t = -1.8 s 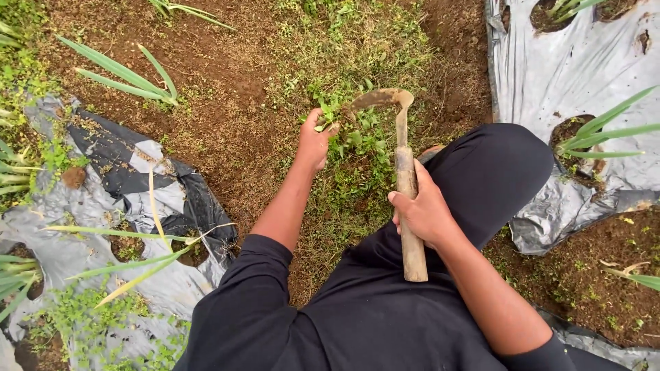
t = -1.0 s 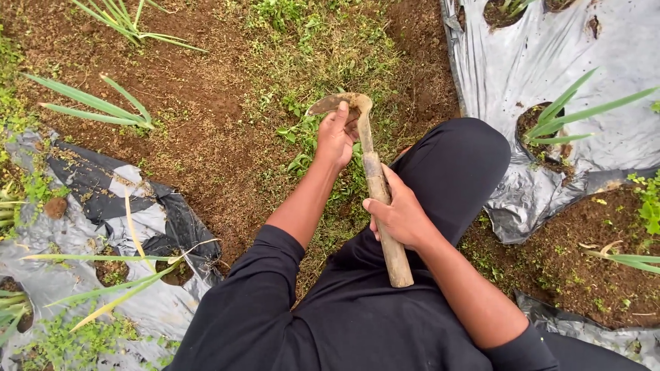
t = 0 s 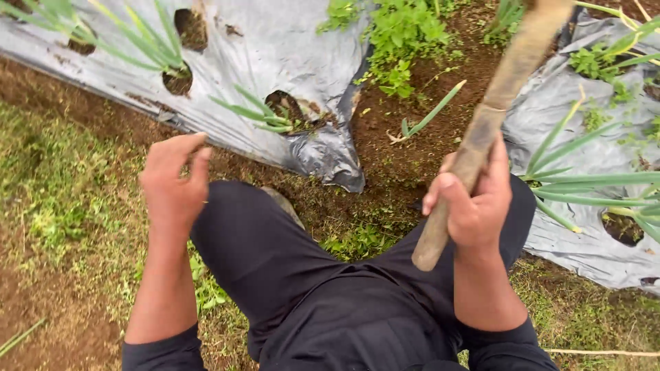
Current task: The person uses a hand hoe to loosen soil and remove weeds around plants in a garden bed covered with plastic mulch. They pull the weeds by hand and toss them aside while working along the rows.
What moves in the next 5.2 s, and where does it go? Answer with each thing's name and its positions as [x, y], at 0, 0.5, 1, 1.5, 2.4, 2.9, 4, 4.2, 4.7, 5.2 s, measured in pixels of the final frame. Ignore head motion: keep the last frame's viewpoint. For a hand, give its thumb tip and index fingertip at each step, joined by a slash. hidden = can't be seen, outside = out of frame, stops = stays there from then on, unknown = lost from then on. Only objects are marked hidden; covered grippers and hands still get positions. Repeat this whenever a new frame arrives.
hand hoe with wooden handle: [489, 115] [473, 134] [470, 129] [451, 133] [455, 132] [445, 140] [448, 148] [458, 139] [459, 147] [366, 212]
small tuft of weeds: hidden [420, 80] [412, 89] [413, 90] [416, 94] [416, 92] [413, 102] [416, 91] [385, 56] [307, 190]
left hand: [210, 148]/[206, 136] [405, 88]/[419, 70] [403, 82]/[399, 82] [404, 81]/[398, 83] [406, 83]/[403, 86] [407, 83]/[404, 87] [407, 99]/[404, 98] [407, 84]/[405, 85] [381, 63]/[382, 53] [305, 203]/[308, 192]
right hand: [447, 172]/[496, 120] [457, 154]/[472, 137] [456, 146]/[472, 131] [443, 150]/[455, 133] [445, 149]/[458, 133] [441, 159]/[450, 136] [445, 171]/[447, 145] [459, 165]/[459, 134] [460, 191]/[457, 133] [370, 240]/[371, 203]

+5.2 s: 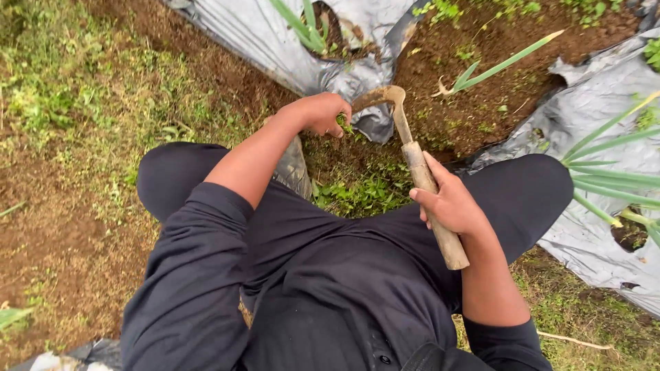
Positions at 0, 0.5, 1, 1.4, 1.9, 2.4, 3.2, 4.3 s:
hand hoe with wooden handle: [416, 162] [437, 138] [585, 112] [564, 97] [561, 92] [570, 89] [562, 92] [557, 93]
left hand: [339, 138]/[345, 127] [350, 149]/[353, 145] [443, 63]/[445, 56] [485, 62]/[504, 41] [482, 49]/[477, 47] [492, 65]/[508, 41] [483, 30]/[480, 30] [477, 37]/[468, 41]
right hand: [414, 192]/[422, 153] [429, 175]/[445, 129] [547, 136]/[581, 112] [538, 114]/[567, 99] [540, 109]/[564, 94] [544, 107]/[570, 92] [537, 108]/[564, 94] [532, 109]/[558, 96]

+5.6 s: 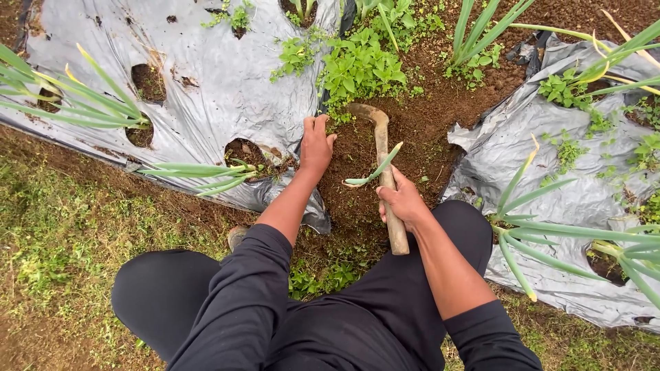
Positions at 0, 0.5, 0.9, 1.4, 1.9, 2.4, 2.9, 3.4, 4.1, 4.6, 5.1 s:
hand hoe with wooden handle: [385, 167] [384, 167] [380, 169] [382, 164] [375, 173] [375, 176] [377, 178] [388, 185] [347, 261] [306, 303] [340, 251]
thin weed sprigs: [339, 115] [339, 115] [339, 115] [339, 115] [339, 115] [349, 126] [348, 128] [352, 121] [298, 169] [290, 259] hidden
left hand: [332, 135]/[326, 118] [331, 135]/[325, 115] [333, 131]/[326, 110] [331, 133]/[318, 110] [331, 134]/[323, 107] [339, 133]/[342, 113] [340, 124]/[348, 116] [351, 130]/[349, 132] [287, 168]/[290, 167] [282, 260]/[281, 261] [297, 226]/[296, 225]
right hand: [377, 188]/[388, 164] [377, 186]/[388, 166] [375, 191]/[385, 167] [374, 187]/[386, 164] [367, 195]/[377, 170] [367, 199]/[378, 174] [368, 199]/[384, 174] [380, 206]/[391, 179] [342, 303]/[352, 242] [309, 333]/[317, 290] [333, 297]/[352, 248]

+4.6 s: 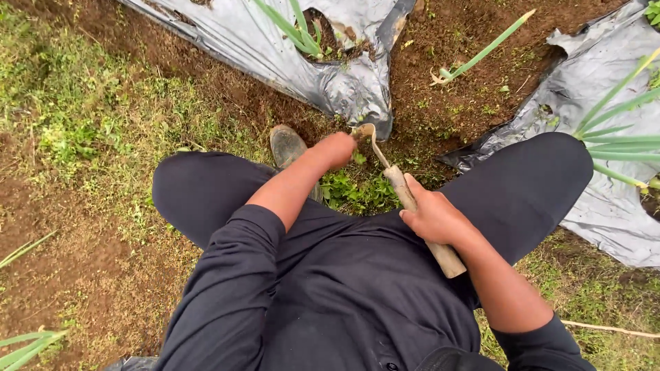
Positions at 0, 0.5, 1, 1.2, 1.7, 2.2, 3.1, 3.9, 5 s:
hand hoe with wooden handle: [400, 185] [482, 120] [636, 14] [569, 26] [576, 30] [558, 45] [558, 44] [556, 43] [565, 37]
left hand: [348, 156]/[346, 157] [380, 117]/[377, 117] outside outside outside outside outside outside outside
right hand: [404, 212]/[410, 176] [463, 168]/[496, 119] [582, 53]/[641, 16] [540, 59]/[569, 28] [548, 56]/[576, 35] [535, 65]/[557, 52] [534, 70]/[558, 50] [533, 66]/[557, 49] [541, 59]/[565, 44]

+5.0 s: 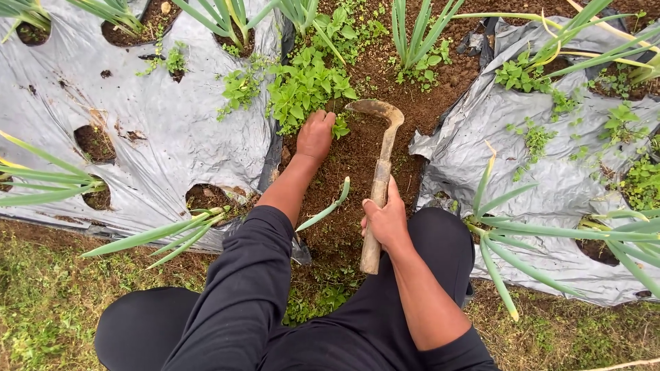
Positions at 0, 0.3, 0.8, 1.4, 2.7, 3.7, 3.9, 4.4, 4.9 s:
hand hoe with wooden handle: [382, 173] [384, 171] [386, 169] [385, 168] [381, 168] [383, 145] [379, 145] [376, 148] [380, 151]
leafy weed bunch: [339, 125] [334, 123] [338, 127] [346, 126] [330, 135] [330, 127] [341, 104] [354, 93] [356, 94]
left hand: [328, 121]/[330, 121] [320, 124]/[326, 126] [330, 128]/[329, 114] [334, 120]/[339, 122] [315, 131]/[318, 130] [325, 110]/[332, 108] [332, 94]/[340, 92] [341, 80]/[345, 86] [339, 82]/[343, 88]
right hand: [367, 200]/[389, 174] [368, 196]/[391, 170] [368, 195]/[392, 170] [368, 195]/[390, 168] [364, 197]/[388, 169] [370, 168]/[391, 146] [366, 170]/[386, 145] [365, 173]/[385, 148] [370, 178]/[389, 151]

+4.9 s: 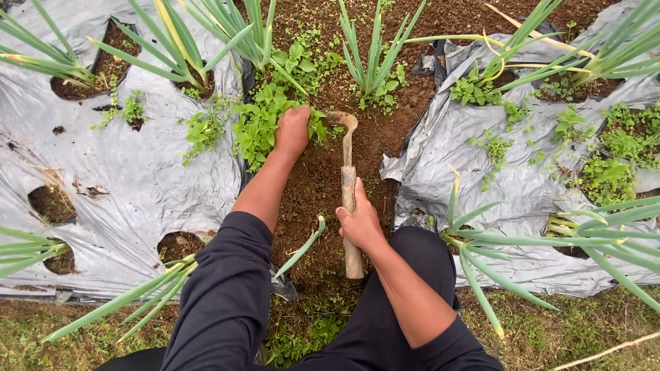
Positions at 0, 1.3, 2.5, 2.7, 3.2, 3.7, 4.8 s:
hand hoe with wooden handle: [349, 181] [357, 180] [352, 170] [351, 169] [356, 170] [352, 178] [350, 184]
leafy weed bunch: [318, 126] [294, 126] [301, 120] [302, 122] [305, 130] [319, 142] [332, 147]
left hand: [302, 112]/[306, 118] [287, 140]/[286, 128] [283, 123]/[290, 123] [283, 124]/[291, 127] [285, 130]/[295, 128] [302, 138]/[307, 139] [321, 140]/[325, 134]
right hand: [342, 211]/[358, 180] [345, 211]/[364, 180] [345, 194]/[361, 168] [344, 195]/[358, 167] [346, 194]/[362, 169] [346, 203]/[358, 175] [341, 209]/[357, 181]

